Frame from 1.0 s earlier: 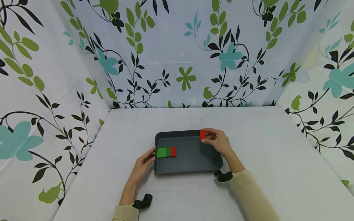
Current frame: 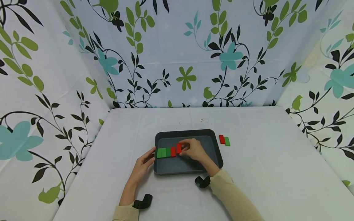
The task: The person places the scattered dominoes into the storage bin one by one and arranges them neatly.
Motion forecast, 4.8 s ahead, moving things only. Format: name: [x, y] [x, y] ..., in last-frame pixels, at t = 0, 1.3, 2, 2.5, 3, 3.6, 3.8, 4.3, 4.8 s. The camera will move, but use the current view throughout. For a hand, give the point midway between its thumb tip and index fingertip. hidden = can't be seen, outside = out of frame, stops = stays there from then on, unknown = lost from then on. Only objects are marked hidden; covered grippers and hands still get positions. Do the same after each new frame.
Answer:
green domino: [227, 141] [227, 141] [227, 141] [227, 141] [227, 141] [227, 141] [227, 140] [231, 137] [229, 128]
right hand: [177, 149] [176, 150] [203, 129] [225, 133] [223, 140] [223, 140] [224, 141] [227, 136] [226, 128]

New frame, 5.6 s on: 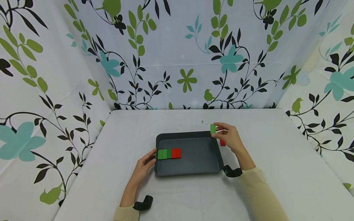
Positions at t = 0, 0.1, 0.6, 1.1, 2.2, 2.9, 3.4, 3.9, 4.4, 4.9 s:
green domino: [213, 129] [209, 131] [196, 138] [186, 146] [183, 152] stops
right hand: [210, 129] [207, 131] [193, 138] [184, 146] [181, 152] [186, 145] [218, 129] [219, 138] stops

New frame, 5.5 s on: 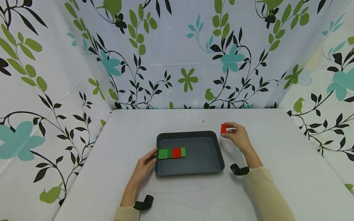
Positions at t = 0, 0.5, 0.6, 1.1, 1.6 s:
red domino: [223, 129] [215, 132] [212, 132] [198, 139] [190, 147]
right hand: [220, 129] [211, 131] [208, 132] [194, 139] [186, 147]

